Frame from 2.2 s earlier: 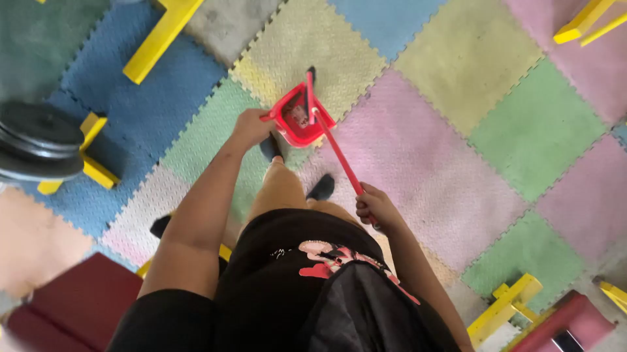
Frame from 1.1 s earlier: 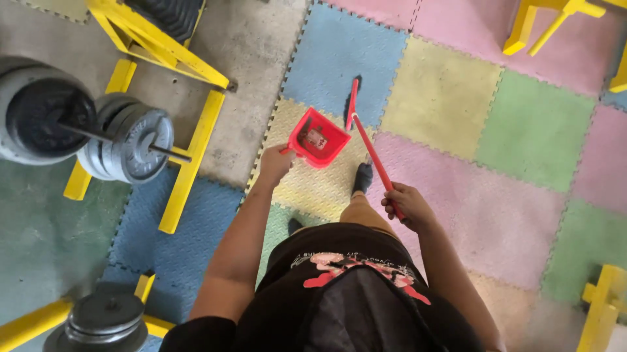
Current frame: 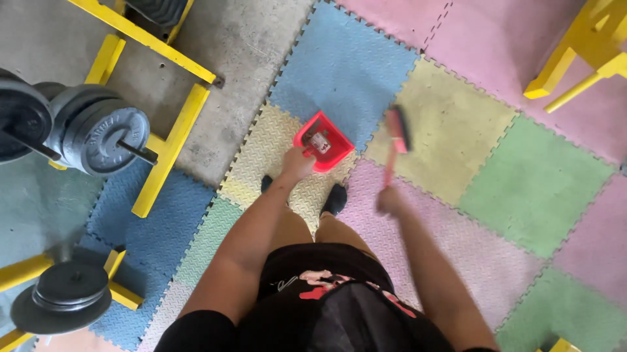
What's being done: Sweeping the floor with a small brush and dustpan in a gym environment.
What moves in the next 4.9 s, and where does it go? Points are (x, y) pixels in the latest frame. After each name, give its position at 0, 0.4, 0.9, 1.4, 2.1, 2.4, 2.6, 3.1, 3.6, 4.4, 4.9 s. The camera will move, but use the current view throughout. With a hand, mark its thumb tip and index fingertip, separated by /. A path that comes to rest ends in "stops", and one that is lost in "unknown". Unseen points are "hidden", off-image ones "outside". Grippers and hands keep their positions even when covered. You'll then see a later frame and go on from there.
red long-handled dustpan: (324, 143) (316, 143) (285, 130) (274, 124) (233, 97) (231, 95) (227, 93) (236, 64) (272, 34) (280, 45) (271, 60)
red broom with black bristles: (394, 152) (339, 141) (439, 94) (292, 139) (369, 92) (276, 116) (238, 114) (280, 40) outside (330, 23) (319, 78)
left hand: (313, 157)/(309, 152) (300, 152)/(295, 149) (267, 144)/(263, 144) (271, 129)/(266, 132) (217, 112)/(217, 118) (224, 107)/(222, 109) (218, 101)/(220, 104) (214, 83)/(220, 87) (260, 59)/(260, 65) (269, 62)/(270, 71) (264, 78)/(265, 87)
right hand: (379, 207)/(383, 208) (391, 195)/(394, 195) (448, 116)/(450, 122) (321, 187)/(316, 179) (376, 117)/(374, 122) (275, 167)/(281, 157) (249, 166)/(257, 151) (317, 84)/(313, 82) outside (387, 58)/(381, 54) (321, 124)/(325, 123)

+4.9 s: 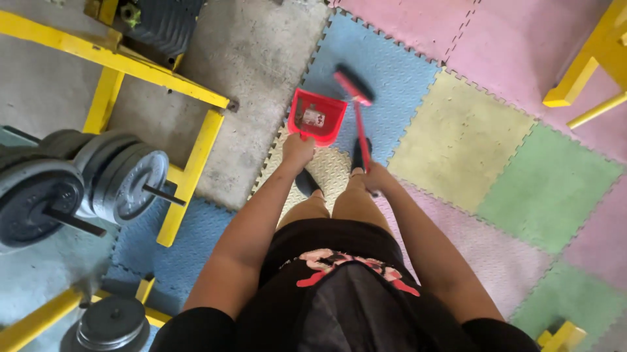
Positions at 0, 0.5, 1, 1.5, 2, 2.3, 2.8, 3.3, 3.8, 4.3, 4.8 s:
red long-handled dustpan: (316, 117) (332, 121) (417, 95) (421, 92) (412, 96) (372, 105) (347, 114) (347, 98) (393, 28) outside outside
red broom with black bristles: (360, 124) (372, 137) (542, 77) (443, 95) (490, 81) (502, 79) (368, 127) (393, 96) (461, 27) outside outside
left hand: (311, 138)/(310, 144) (321, 144)/(319, 143) (391, 113)/(386, 115) (409, 109)/(401, 114) (378, 122)/(372, 121) (355, 122)/(347, 123) (336, 133)/(334, 136) (325, 115)/(323, 121) (358, 51)/(356, 53) outside outside
right hand: (365, 173)/(366, 168) (422, 192)/(416, 174) (552, 116)/(549, 117) (448, 157)/(448, 153) (555, 129)/(534, 121) (497, 121)/(495, 124) (398, 174)/(395, 173) (418, 154)/(415, 156) (485, 78)/(481, 76) (559, 25)/(548, 30) (570, 15)/(562, 22)

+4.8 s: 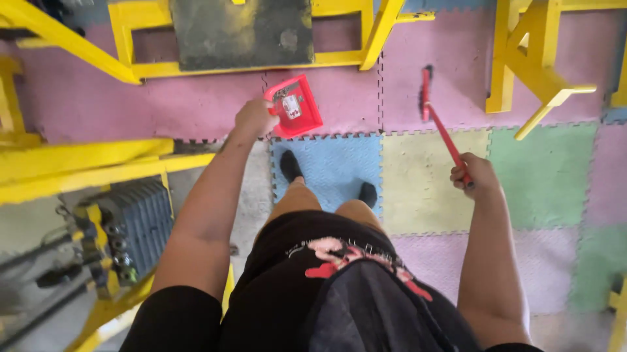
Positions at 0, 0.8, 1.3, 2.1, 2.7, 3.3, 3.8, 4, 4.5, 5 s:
red long-handled dustpan: (294, 107) (274, 94) (267, 93) (262, 91) (232, 108) (217, 120) (215, 121) (230, 120) (296, 116) (398, 108)
red broom with black bristles: (441, 128) (355, 123) (305, 114) (310, 113) (256, 114) (222, 94) (234, 102) (255, 107) (332, 105) (468, 113)
left hand: (276, 120)/(272, 113) (263, 103)/(261, 101) (259, 106)/(258, 101) (256, 107)/(257, 101) (210, 148)/(209, 140) (224, 168)/(224, 166) (219, 162)/(217, 156) (222, 156)/(221, 151) (282, 139)/(279, 140) (384, 130)/(375, 134)
right hand: (459, 156)/(456, 161) (397, 171)/(390, 162) (306, 167)/(305, 164) (318, 162)/(317, 162) (308, 153)/(298, 139) (293, 94)/(279, 92) (294, 114)/(287, 115) (310, 134)/(303, 134) (371, 148)/(369, 149) (523, 157)/(505, 143)

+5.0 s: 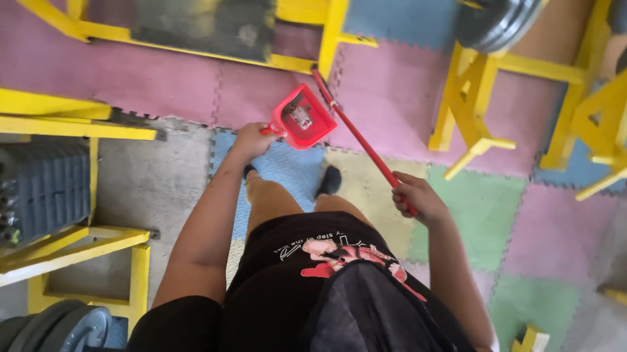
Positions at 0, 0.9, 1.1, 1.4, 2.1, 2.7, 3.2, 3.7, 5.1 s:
red long-handled dustpan: (303, 117) (359, 126) (360, 121) (350, 115) (346, 100) (380, 90) (383, 108) (364, 144) (387, 132)
red broom with black bristles: (359, 136) (370, 144) (402, 144) (431, 170) (375, 128) (479, 56) (400, 124) (444, 128) (432, 47)
left hand: (283, 135)/(278, 138) (347, 131)/(341, 128) (344, 127)/(339, 127) (334, 126)/(329, 120) (322, 106)/(322, 108) (365, 112)/(357, 118) (381, 125)/(371, 128) (355, 159)/(348, 156) (387, 155)/(378, 158)
right hand: (396, 189)/(388, 173) (379, 194)/(373, 184) (424, 214)/(419, 198) (418, 209)/(415, 207) (381, 188)/(377, 175) (486, 113)/(482, 105) (439, 168)/(431, 159) (451, 180)/(449, 176) (458, 81)/(458, 82)

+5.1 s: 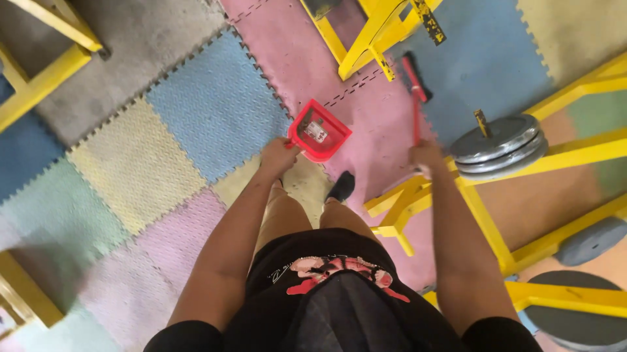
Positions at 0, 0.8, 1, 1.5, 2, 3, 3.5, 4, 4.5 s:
red long-handled dustpan: (319, 131) (323, 136) (321, 135) (294, 154) (283, 167) (407, 119) (462, 73) (490, 58) (515, 54)
red broom with black bristles: (416, 111) (411, 137) (378, 136) (360, 175) (308, 187) (472, 129) (499, 101) (584, 50) (586, 77)
left hand: (300, 146)/(295, 144) (319, 148)/(311, 146) (320, 150)/(312, 147) (272, 173)/(273, 174) (269, 176)/(269, 174) (378, 135)/(373, 126) (434, 101)/(432, 84) (466, 75)/(463, 62) (500, 71)/(492, 63)
right hand: (410, 155)/(409, 156) (432, 176)/(431, 176) (379, 183)/(378, 183) (399, 229)/(394, 211) (319, 232)/(319, 222) (470, 170)/(476, 174) (497, 151)/(495, 145) (577, 103)/(570, 95) (541, 128)/(543, 129)

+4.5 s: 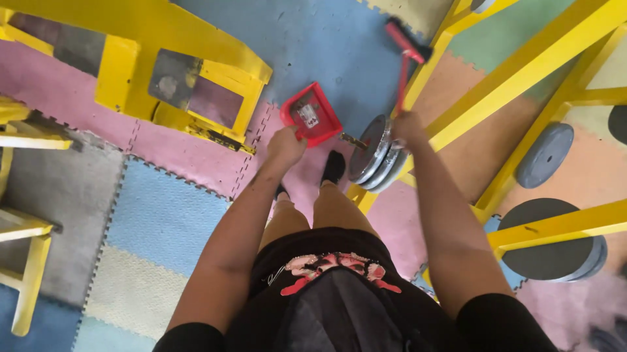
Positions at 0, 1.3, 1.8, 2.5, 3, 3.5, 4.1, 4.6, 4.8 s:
red long-handled dustpan: (311, 114) (305, 113) (283, 104) (282, 110) (270, 121) (284, 66) outside outside outside
red broom with black bristles: (404, 73) (371, 70) (334, 78) (362, 65) (306, 113) (331, 44) outside outside outside
left hand: (305, 138)/(299, 130) (278, 140)/(276, 133) (273, 128)/(265, 126) (279, 131)/(274, 132) (276, 125)/(276, 126) (268, 89)/(270, 90) (286, 9)/(283, 7) outside outside
right hand: (394, 135)/(396, 134) (423, 103)/(411, 97) (337, 137)/(341, 127) (364, 123)/(362, 121) (341, 141)/(343, 143) (355, 88)/(361, 91) outside outside (389, 26)/(383, 18)

